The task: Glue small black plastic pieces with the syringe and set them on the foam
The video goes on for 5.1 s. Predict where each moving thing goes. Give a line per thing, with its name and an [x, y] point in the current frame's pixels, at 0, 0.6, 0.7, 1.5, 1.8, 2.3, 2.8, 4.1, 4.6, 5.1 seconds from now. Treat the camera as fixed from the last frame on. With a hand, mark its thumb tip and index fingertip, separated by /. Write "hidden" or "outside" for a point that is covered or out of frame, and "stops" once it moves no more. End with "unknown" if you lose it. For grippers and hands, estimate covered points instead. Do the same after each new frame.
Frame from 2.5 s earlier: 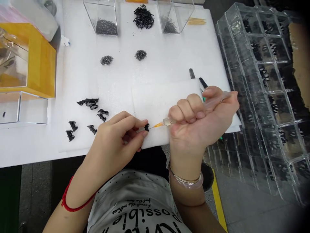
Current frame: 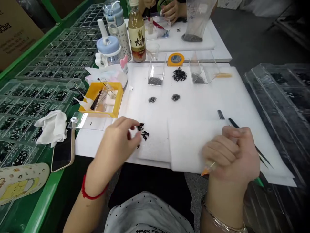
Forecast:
clear syringe with orange needle: [223, 153] [219, 155] [219, 154] [223, 153] [225, 152] [231, 153] [230, 152] [235, 155] [256, 181] [225, 150]
small black plastic piece: hidden [136, 125] [136, 126] [176, 152] [180, 158] stops
left hand: [141, 133]/[142, 128] [131, 125]/[134, 126] [131, 124]/[134, 128] [172, 152]/[178, 146] [180, 161]/[183, 149] [176, 159]/[179, 156] stops
right hand: [245, 128]/[246, 137] [249, 129]/[236, 137] [250, 129]/[236, 137] [254, 131]/[250, 143] [273, 136]/[254, 143] [286, 144]/[255, 150] [292, 145]/[249, 148] [287, 151]/[249, 158] [265, 156]/[267, 179] [262, 134]/[240, 139]

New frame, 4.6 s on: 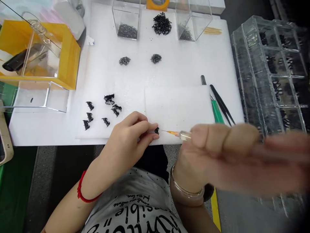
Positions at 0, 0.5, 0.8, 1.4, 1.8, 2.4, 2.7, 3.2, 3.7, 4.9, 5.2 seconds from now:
clear syringe with orange needle: [240, 146] [205, 116] [204, 114] [205, 115] [205, 115] [205, 116] [201, 117] [203, 123] stops
small black plastic piece: [157, 131] [157, 131] [157, 132] [156, 132] [156, 132] [157, 132] [158, 133] [92, 112] [100, 112] stops
small black plastic piece: [106, 122] [106, 122] [106, 122] [106, 122] [106, 122] [106, 122] [106, 122] [106, 122] [108, 122] [133, 148] [142, 145]
left hand: [154, 132]/[157, 130] [152, 132]/[156, 130] [153, 134]/[155, 130] [155, 134]/[156, 132] [154, 133]/[156, 130] [154, 134]/[156, 131] [156, 134]/[158, 132] [91, 114]/[93, 107] [105, 125]/[107, 117] [142, 164]/[131, 143] [149, 167]/[143, 143]
right hand: [259, 114]/[254, 142] [246, 92]/[225, 100] [268, 85]/[222, 96] [272, 86]/[224, 88] [260, 88]/[225, 87] [249, 94]/[232, 87] [232, 93]/[234, 81] [238, 95]/[249, 96] [235, 96]/[237, 109] [237, 105]/[245, 92] [236, 102]/[249, 100]

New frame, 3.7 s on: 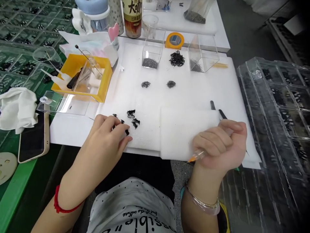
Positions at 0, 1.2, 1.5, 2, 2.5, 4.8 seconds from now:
small black plastic piece: [127, 132] [155, 158] [161, 156] [168, 155] [173, 153] [123, 133]
left hand: [126, 135]/[127, 128] [161, 173]/[158, 153] [165, 177]/[165, 155] [173, 186]/[179, 168] [174, 160]/[174, 152] [120, 140]/[124, 138]
right hand: [242, 124]/[244, 136] [245, 132]/[252, 122] [243, 130]/[255, 130] [242, 127]/[249, 136] [254, 126]/[240, 136] unknown

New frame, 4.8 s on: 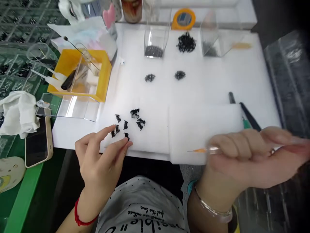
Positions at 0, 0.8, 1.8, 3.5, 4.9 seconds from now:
clear syringe with orange needle: hidden [238, 144] [286, 174] [260, 160] [260, 160]
black tweezers: [250, 118] [250, 118] [250, 118] [276, 211] [250, 195]
small black plastic piece: [140, 125] [175, 154] [179, 154] [170, 151] [172, 153]
left hand: [123, 143]/[128, 142] [168, 151]/[171, 145] [174, 155]/[182, 148] [176, 157]/[170, 153] [175, 158]/[172, 158]

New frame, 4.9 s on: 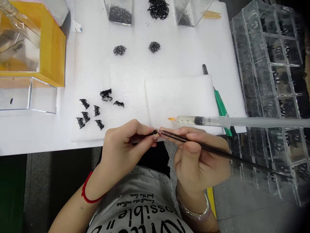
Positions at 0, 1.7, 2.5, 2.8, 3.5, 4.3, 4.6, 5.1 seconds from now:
clear syringe with orange needle: [230, 122] hidden [267, 105] [210, 111] [211, 110] [209, 110] [209, 111] [207, 111]
black tweezers: [223, 154] hidden [224, 83] stops
small black plastic piece: [154, 133] [160, 122] [160, 125] stops
left hand: [156, 137]/[153, 137] [158, 125]/[161, 114] [158, 130]/[157, 130] [157, 129]/[159, 130] [154, 129]/[157, 130] stops

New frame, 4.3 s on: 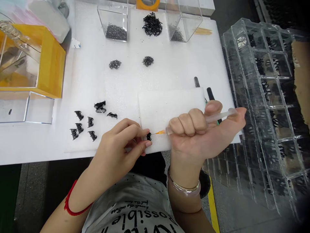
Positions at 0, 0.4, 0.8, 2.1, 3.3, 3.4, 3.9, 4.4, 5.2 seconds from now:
clear syringe with orange needle: [199, 122] [199, 124] [199, 124] [235, 125] [195, 117] [195, 117] [195, 117] [197, 118] [194, 115]
small black plastic piece: [149, 136] [149, 136] [149, 137] [147, 136] [147, 136] [147, 136] [147, 137] [147, 137] [136, 139]
left hand: [145, 140]/[147, 142] [145, 140]/[147, 142] [146, 140]/[147, 141] [147, 141]/[145, 137] [147, 142]/[144, 139] [147, 142]/[143, 139] [147, 142]/[144, 139] [148, 141]/[144, 138] [133, 148]/[125, 137]
right hand: [272, 105]/[221, 117] [274, 105]/[218, 127] [264, 106]/[222, 123] outside/[263, 114] [245, 93]/[214, 87] [246, 93]/[214, 87] [245, 94]/[217, 88] [251, 92]/[218, 86] [237, 90]/[210, 84]

